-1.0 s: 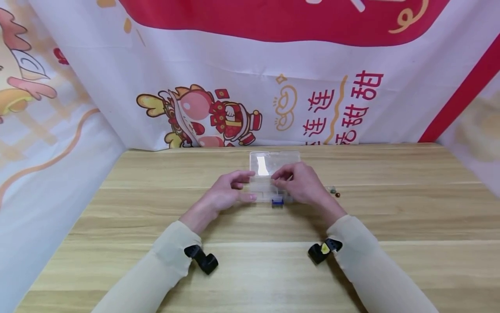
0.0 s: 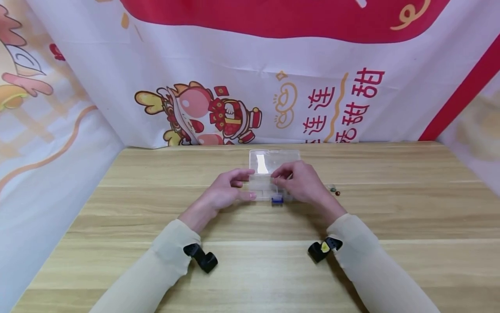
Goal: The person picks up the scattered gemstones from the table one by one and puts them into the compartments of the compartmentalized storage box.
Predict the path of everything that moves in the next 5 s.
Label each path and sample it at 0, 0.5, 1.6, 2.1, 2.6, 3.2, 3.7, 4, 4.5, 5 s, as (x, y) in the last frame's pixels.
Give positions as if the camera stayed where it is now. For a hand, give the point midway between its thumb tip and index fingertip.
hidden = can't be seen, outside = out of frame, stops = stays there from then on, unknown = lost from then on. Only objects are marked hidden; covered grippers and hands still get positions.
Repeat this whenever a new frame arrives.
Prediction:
pale yellowish gemstone: (333, 186) (333, 186) (333, 186) (333, 186) (333, 186) (333, 186) (333, 186) (331, 184) (325, 176) (317, 170)
right hand: (269, 179) (269, 179) (287, 169) (309, 170) (327, 179) (328, 186) (327, 185) (327, 182) (322, 173) (313, 170)

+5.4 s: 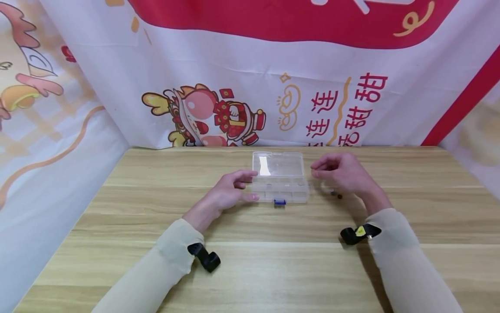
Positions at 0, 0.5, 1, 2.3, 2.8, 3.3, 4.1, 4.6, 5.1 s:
pale yellowish gemstone: (312, 170) (299, 167) (285, 167) (267, 178) (265, 182) (264, 182) (264, 182) (264, 182) hidden
right hand: (308, 171) (295, 168) (282, 167) (263, 178) (261, 182) stops

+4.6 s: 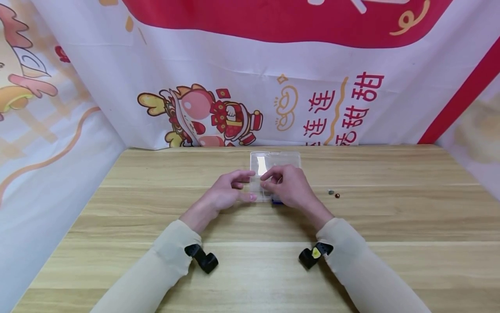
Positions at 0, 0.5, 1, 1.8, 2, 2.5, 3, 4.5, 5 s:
translucent white gemstone: hidden hidden hidden hidden hidden hidden (328, 191) (320, 184) (317, 184)
right hand: (258, 182) (257, 183) (265, 176) (307, 173) (318, 176) (326, 185) (324, 191) (317, 183) (314, 184)

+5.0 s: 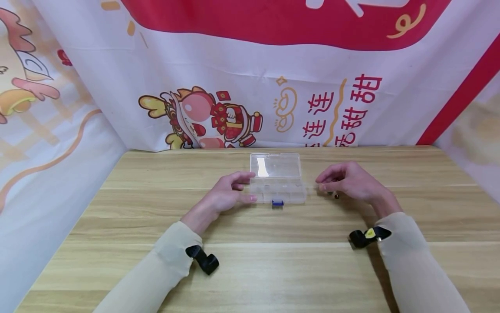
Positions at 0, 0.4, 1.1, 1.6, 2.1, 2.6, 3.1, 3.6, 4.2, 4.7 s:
translucent white gemstone: (316, 185) (315, 185) (310, 186) (307, 186) (305, 187) (303, 189) (302, 190) (302, 190) (302, 191) hidden
right hand: (314, 185) (312, 186) (307, 186) (303, 187) (302, 188) (300, 189) (299, 190) (299, 190) (299, 190) (313, 182)

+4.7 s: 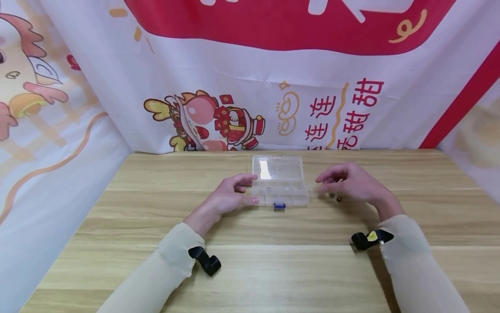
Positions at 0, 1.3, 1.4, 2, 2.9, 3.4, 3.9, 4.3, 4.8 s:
green gemstone: hidden (332, 195) (332, 195) (331, 195) (331, 195) (330, 187) (323, 182) (312, 179) (304, 182)
right hand: (315, 185) (328, 194) (327, 194) (327, 194) (327, 193) (326, 184) (319, 182) (309, 178) (300, 181)

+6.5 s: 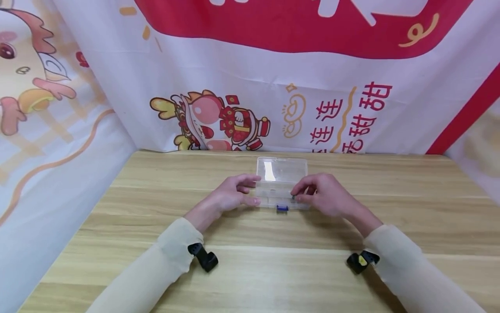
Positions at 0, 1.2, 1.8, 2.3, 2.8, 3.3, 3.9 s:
dark brown gemstone: (342, 205) (342, 205) (342, 205) (342, 205) (342, 204) (332, 199) (317, 190)
right hand: (290, 196) (289, 196) (320, 187) (337, 204) (334, 205) (328, 200) (313, 193)

